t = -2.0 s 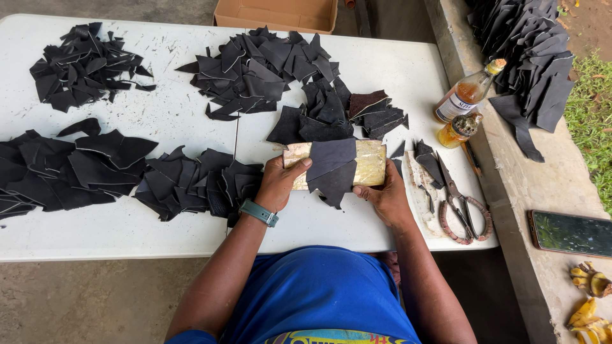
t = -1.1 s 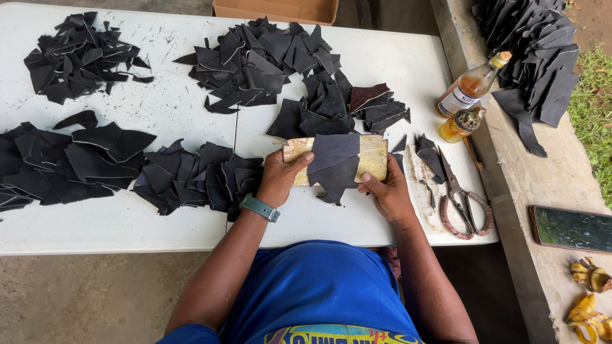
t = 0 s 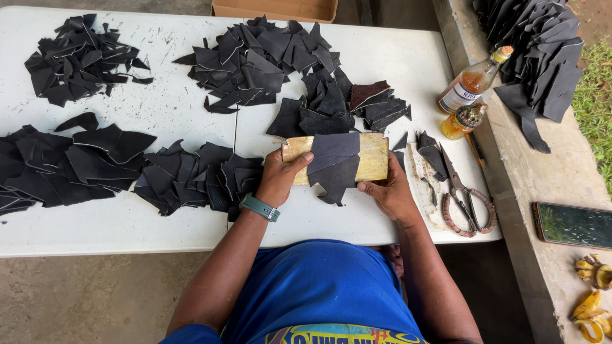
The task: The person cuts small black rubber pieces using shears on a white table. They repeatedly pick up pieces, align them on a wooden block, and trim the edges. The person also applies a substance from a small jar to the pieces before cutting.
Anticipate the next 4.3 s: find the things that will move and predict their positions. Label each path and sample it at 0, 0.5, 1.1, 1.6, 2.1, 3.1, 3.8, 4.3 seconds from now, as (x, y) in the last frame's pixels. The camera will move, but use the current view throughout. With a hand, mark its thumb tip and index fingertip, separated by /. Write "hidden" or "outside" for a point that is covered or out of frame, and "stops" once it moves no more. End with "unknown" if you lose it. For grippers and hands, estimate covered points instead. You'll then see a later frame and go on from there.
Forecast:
yellowish wooden block: (336, 159) (338, 158) (338, 159) (330, 147) (336, 166) (338, 169) stops
joined two-tone black rubber piece: (334, 165) (334, 165) (334, 165) (331, 155) (344, 161) stops
left hand: (310, 156)/(310, 152) (312, 164)/(312, 155) (307, 158)/(310, 154) (302, 155)/(304, 145) (309, 158)/(310, 155) (317, 169)/(315, 156) stops
right hand: (360, 184)/(372, 149) (359, 183)/(374, 149) (359, 185)/(374, 150) (352, 180)/(354, 175) (376, 165)/(375, 161) (379, 154)/(383, 148) (378, 166)/(384, 146) (376, 171)/(381, 148)

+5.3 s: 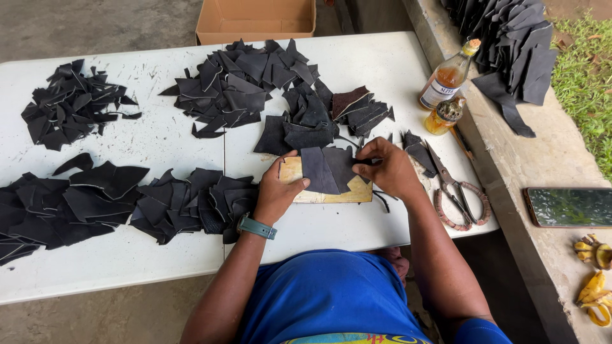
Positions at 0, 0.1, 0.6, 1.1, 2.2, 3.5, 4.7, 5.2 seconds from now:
joined two-tone black rubber piece: (329, 169) (329, 170) (324, 171) (328, 157) (337, 170) (342, 167) (334, 184) (336, 193)
left hand: (308, 181)/(298, 154) (308, 182)/(300, 157) (308, 181)/(281, 143) (310, 170)/(290, 147) (332, 178)/(333, 159) (334, 190)/(334, 160) (329, 186)/(332, 173) (332, 192)/(334, 177)
right hand: (353, 170)/(361, 158) (348, 177)/(356, 154) (337, 187)/(338, 149) (343, 167)/(351, 151) (352, 177)/(350, 160) (348, 197)/(346, 177) (345, 196)/(343, 173) (343, 196)/(345, 181)

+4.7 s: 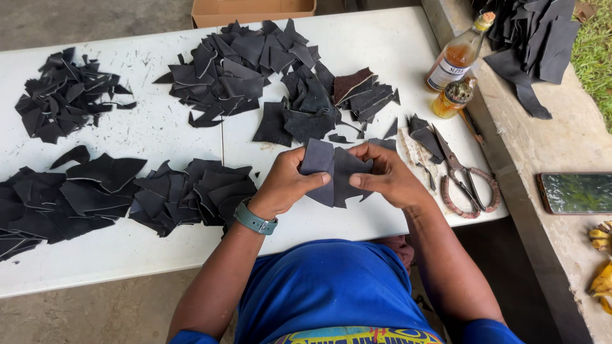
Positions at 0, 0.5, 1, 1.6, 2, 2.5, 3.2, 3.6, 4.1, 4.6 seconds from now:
joined two-tone black rubber piece: (334, 173) (336, 183) (338, 178) (337, 186) (318, 153) (324, 154) (324, 137) (316, 101) (321, 80) (318, 82)
shears with wrapped handles: (458, 169) (458, 169) (458, 169) (458, 169) (458, 170) (459, 170) (383, 144) (383, 148) (354, 161) (356, 155)
left hand: (328, 176)/(332, 162) (332, 182)/(334, 166) (328, 162)/(334, 160) (333, 166)/(334, 164) (303, 172)/(298, 155) (316, 177)/(317, 152) (310, 177)/(316, 143) (322, 139)/(318, 122) (332, 118)/(330, 108) (325, 121)/(310, 85)
right hand: (345, 186)/(343, 161) (344, 185)/(346, 170) (347, 163)/(343, 162) (344, 165)/(346, 166) (406, 151)/(411, 129) (461, 199)/(475, 183) (353, 158)/(365, 154) (366, 152)/(364, 178) (336, 169)/(338, 169) (339, 167)/(342, 177)

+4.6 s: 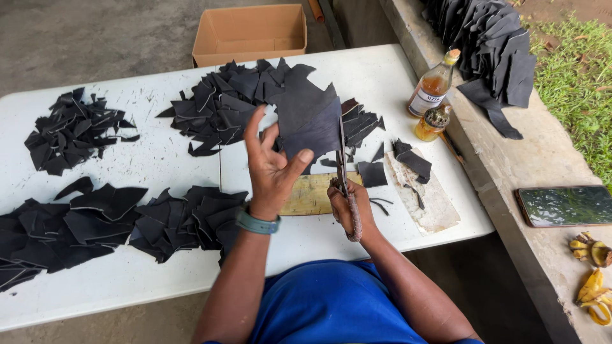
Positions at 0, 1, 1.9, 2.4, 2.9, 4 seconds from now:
joined two-tone black rubber piece: (308, 115) (315, 134) (323, 172) (337, 189) (310, 197) (251, 220)
shears with wrapped handles: (345, 180) (348, 184) (372, 204) (404, 207) (422, 183) (434, 185)
left hand: (315, 148)/(301, 117) (325, 160)/(321, 127) (308, 182)/(326, 172) (333, 188)/(352, 158) (313, 182)/(321, 159) (241, 205)/(231, 191)
right hand: (329, 191)/(333, 200) (332, 193)/(333, 201) (362, 226)/(363, 219) (390, 218)/(388, 221) (425, 201)/(446, 185) (365, 208)/(380, 190)

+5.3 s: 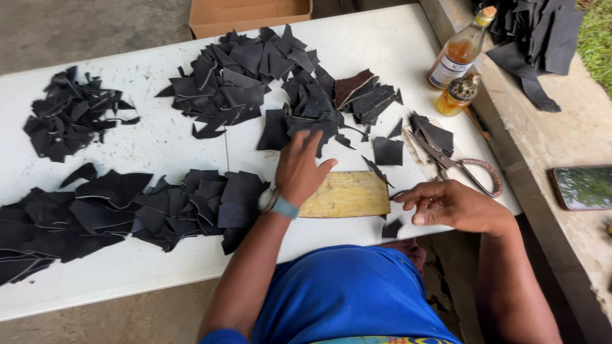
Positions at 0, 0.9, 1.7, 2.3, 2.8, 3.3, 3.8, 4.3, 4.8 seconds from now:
dark grey rubber scrap: hidden (288, 157) (297, 127) (304, 132) (309, 165) (307, 162) stops
black rubber scrap: hidden hidden hidden (344, 162) (339, 168) (335, 168) stops
left hand: (335, 163)/(318, 134) (283, 160)/(282, 156) (297, 138)/(294, 131) (304, 132)/(299, 123) (305, 163)/(308, 152) (303, 159)/(305, 148) (297, 153)/(300, 143) stops
right hand: (414, 221)/(403, 205) (329, 169)/(324, 146) (316, 154)/(307, 133) (352, 153)/(345, 144) (340, 167)/(334, 150) (335, 167)/(330, 151) (329, 170)/(329, 154) stops

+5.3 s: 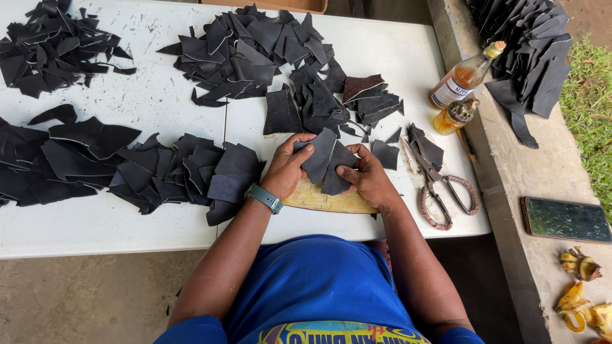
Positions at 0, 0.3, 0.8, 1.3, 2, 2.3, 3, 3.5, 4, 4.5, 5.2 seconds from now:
yellowish wooden block: (331, 194) (331, 194) (331, 194) (331, 194) (340, 198) (331, 204) (327, 203) (327, 203) (327, 203) (316, 182) (361, 178)
dark grey rubber scrap: (318, 154) (318, 154) (330, 164) (338, 165) (357, 183) (355, 183) (353, 177) (362, 169) (382, 171) (393, 160) (382, 150)
black rubber scrap: (339, 169) (339, 170) (351, 183) (357, 184) (368, 204) (371, 203) (368, 197) (379, 187) (390, 198) (388, 188) (387, 202)
left hand: (311, 147)/(316, 139) (313, 147)/(318, 138) (318, 145)/(335, 144) (328, 153)/(341, 150) (354, 178)/(348, 162) (348, 184)/(351, 174) (344, 175)/(343, 171) (351, 167)/(346, 167) (356, 183)/(340, 150) (314, 168)/(313, 156) (364, 165)/(362, 153)
right hand: (338, 168)/(340, 154) (337, 168)/(340, 154) (349, 186)/(354, 164) (356, 186)/(360, 168) (371, 214)/(388, 192) (376, 211)/(390, 186) (379, 202)/(381, 195) (389, 190)/(392, 189) (402, 178)/(390, 177) (417, 172)/(398, 168) (413, 171)/(390, 173)

